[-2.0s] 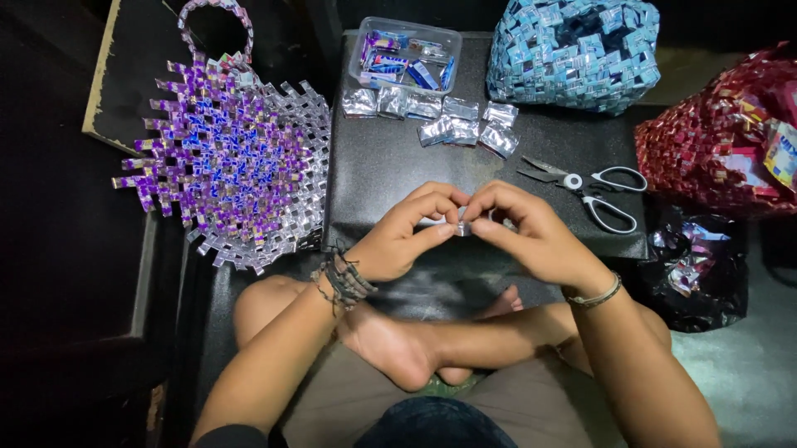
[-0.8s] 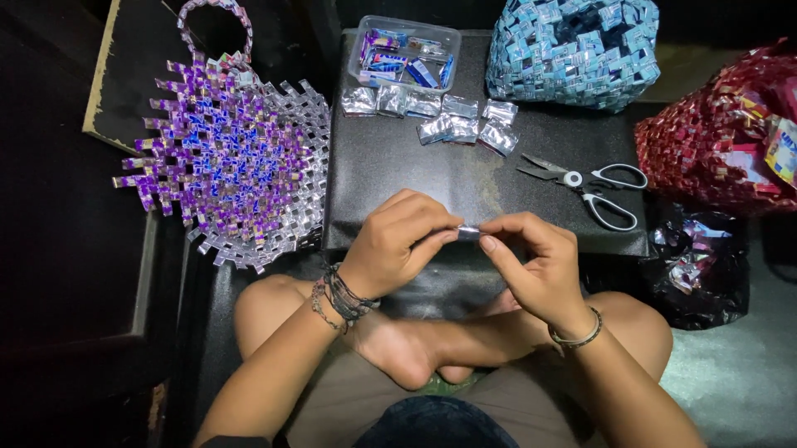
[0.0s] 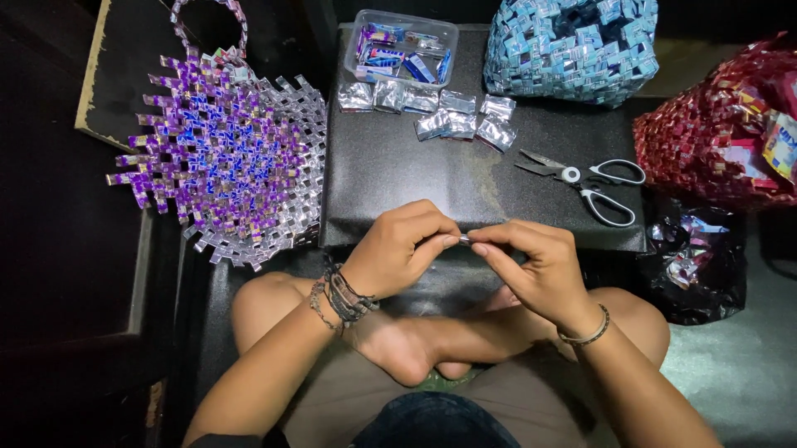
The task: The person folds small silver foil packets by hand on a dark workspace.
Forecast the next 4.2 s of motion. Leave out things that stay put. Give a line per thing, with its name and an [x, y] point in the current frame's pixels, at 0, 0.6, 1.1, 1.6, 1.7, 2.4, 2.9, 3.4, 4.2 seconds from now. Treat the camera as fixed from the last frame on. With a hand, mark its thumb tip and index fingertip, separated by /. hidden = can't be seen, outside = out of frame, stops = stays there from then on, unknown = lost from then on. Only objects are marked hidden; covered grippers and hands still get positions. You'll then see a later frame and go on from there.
folded silver foil strip: [464, 239] [471, 240] [478, 235] [467, 240] [467, 231] [459, 216] [457, 205] [455, 185] [448, 181]
left hand: [453, 235]/[458, 239] [454, 234]/[456, 240] [461, 229]/[459, 240] [456, 236]/[452, 244] [447, 229]/[457, 218] [449, 207]/[455, 186] [448, 195]/[449, 203] [438, 179]/[445, 180] [431, 178]/[438, 181]
right hand: [480, 246]/[473, 242] [490, 240]/[490, 251] [475, 245]/[473, 235] [484, 240]/[485, 246] [486, 234]/[489, 241] [469, 218]/[468, 218] [464, 202]/[467, 207] [462, 185]/[458, 181] [469, 177]/[455, 178]

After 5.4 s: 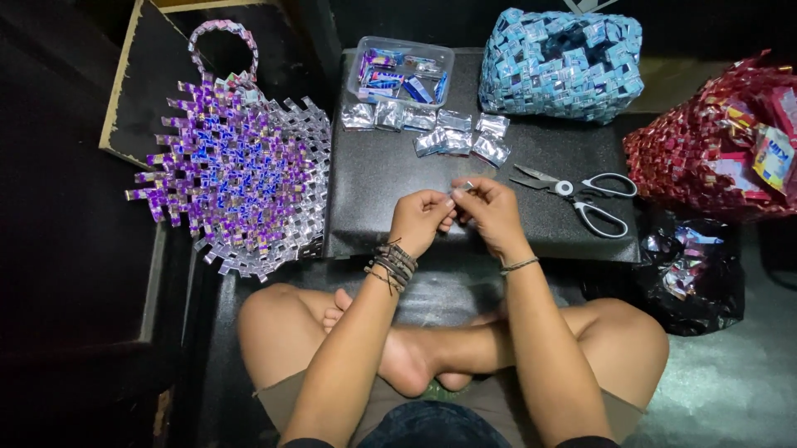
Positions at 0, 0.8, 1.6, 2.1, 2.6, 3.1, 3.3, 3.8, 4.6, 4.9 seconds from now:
folded silver foil strip: [458, 190] [459, 187] [456, 186] [455, 187] [452, 189] [450, 190] [452, 190] [445, 196] [442, 188] [442, 188]
left hand: [451, 202]/[450, 203] [441, 194]/[442, 197] [444, 195]/[443, 198] [440, 194]/[440, 200] [446, 202]/[442, 192] [442, 198]/[444, 202] [442, 197]/[444, 198] [438, 192]/[442, 197] [432, 187]/[435, 193] [428, 179]/[435, 189]
right hand: [458, 195]/[458, 185] [486, 171]/[473, 190] [455, 188]/[457, 194] [475, 179]/[465, 185] [471, 182]/[465, 183] [465, 190]/[464, 179] [459, 194]/[461, 181] [455, 195]/[454, 197] stops

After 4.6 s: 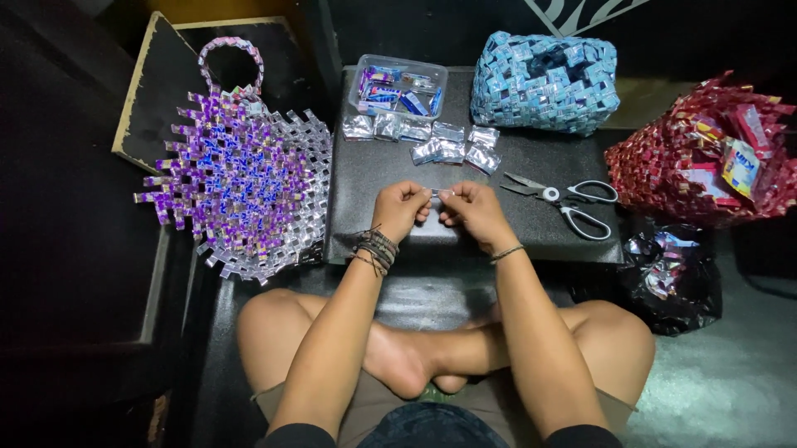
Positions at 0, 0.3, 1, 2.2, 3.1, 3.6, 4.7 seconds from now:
folded silver foil strip: [435, 194] [435, 194] [438, 195] [436, 198] [441, 197] [451, 192] [445, 196]
left hand: [425, 194]/[428, 199] [422, 186]/[428, 195] [426, 191]/[427, 199] [419, 188]/[429, 197] [431, 192]/[435, 199] [443, 201]/[441, 181] [437, 198]/[438, 203]
right hand: [443, 196]/[444, 198] [445, 195]/[447, 199] [452, 188]/[451, 193] [452, 195]/[450, 200] [450, 197]/[449, 194] [460, 185]/[457, 199] [451, 196]/[452, 200]

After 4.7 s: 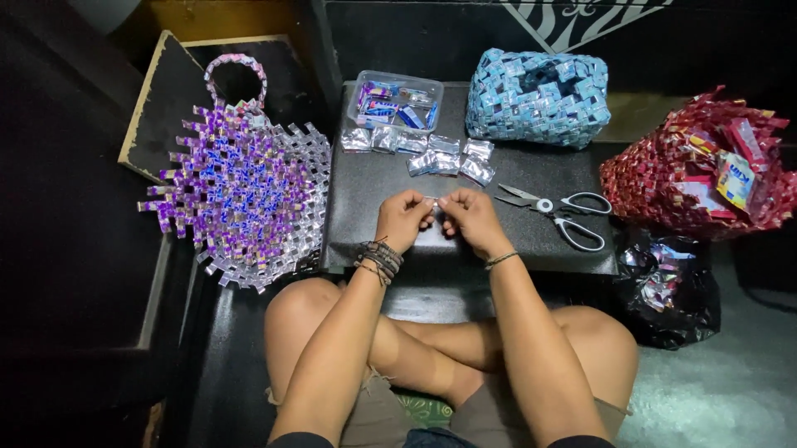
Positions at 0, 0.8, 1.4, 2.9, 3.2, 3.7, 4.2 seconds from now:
folded silver foil strip: [436, 202] [435, 194] [454, 182] hidden hidden hidden hidden
silver foil packet with purple inside: [477, 171] [477, 171] [477, 171] [469, 185] [461, 191] [445, 212] [414, 213]
left hand: [428, 203]/[430, 208] [423, 199]/[429, 208] [394, 179]/[400, 185] [392, 178]/[399, 184] [392, 181]/[399, 185] [393, 186]/[399, 190] [410, 194]/[400, 182]
right hand: [442, 202]/[443, 205] [446, 195]/[448, 198] [473, 179]/[467, 187] [449, 206]/[455, 196] [453, 202]/[454, 196] [438, 215]/[446, 197] [411, 199]/[412, 196]

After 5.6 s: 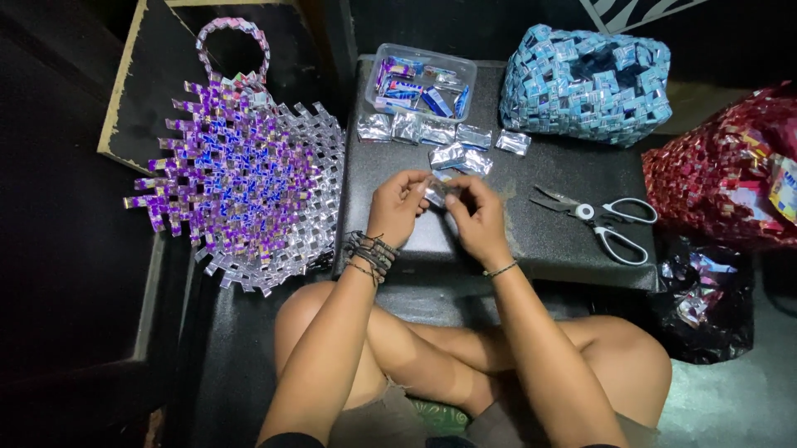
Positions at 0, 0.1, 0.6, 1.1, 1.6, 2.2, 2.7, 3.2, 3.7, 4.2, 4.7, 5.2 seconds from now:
silver foil packet with purple inside: [437, 193] [433, 193] [442, 206] [443, 198] [443, 197] [449, 191] [437, 187] [455, 178] [432, 192] [436, 192] [444, 193] [450, 195]
left hand: [421, 185]/[427, 177] [423, 187]/[424, 170] [430, 198]/[433, 200] [436, 195]/[433, 187] [437, 196]/[435, 186] [435, 193]/[438, 191] [417, 185]/[420, 183] [417, 183]/[412, 173] [419, 181]/[423, 183] [423, 191]/[419, 165] [428, 197]/[438, 186] [426, 196]/[445, 189]
right hand: [448, 198]/[447, 186] [443, 199]/[443, 195] [459, 192]/[455, 207] [447, 201]/[450, 196] [445, 193]/[447, 197] [460, 184]/[461, 204] [452, 193]/[453, 204] [458, 188]/[464, 194] [440, 200]/[445, 193] [446, 201]/[447, 202] [452, 204]/[461, 177] [458, 198]/[456, 186]

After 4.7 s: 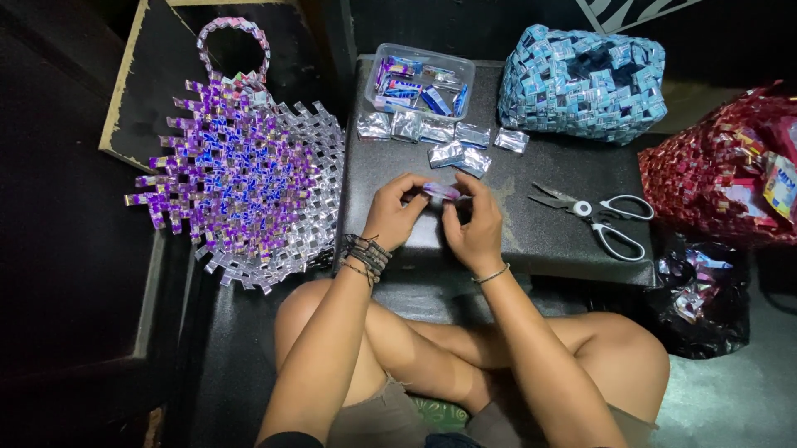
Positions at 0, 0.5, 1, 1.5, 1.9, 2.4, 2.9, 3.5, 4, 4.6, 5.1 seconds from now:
silver foil packet with purple inside: [442, 192] [448, 194] [448, 190] [441, 196] [443, 194] [440, 189] [440, 195] [442, 202] [446, 207] [446, 208] [445, 202]
right hand: [450, 203]/[459, 176] [456, 197]/[454, 184] [456, 195]/[454, 187] [452, 191]/[450, 190] [460, 187]/[458, 182] [450, 191]/[449, 182] [438, 199]/[435, 188] [454, 197]/[442, 186] [460, 202]/[452, 194] [463, 205]/[453, 198] [460, 194]/[455, 187]

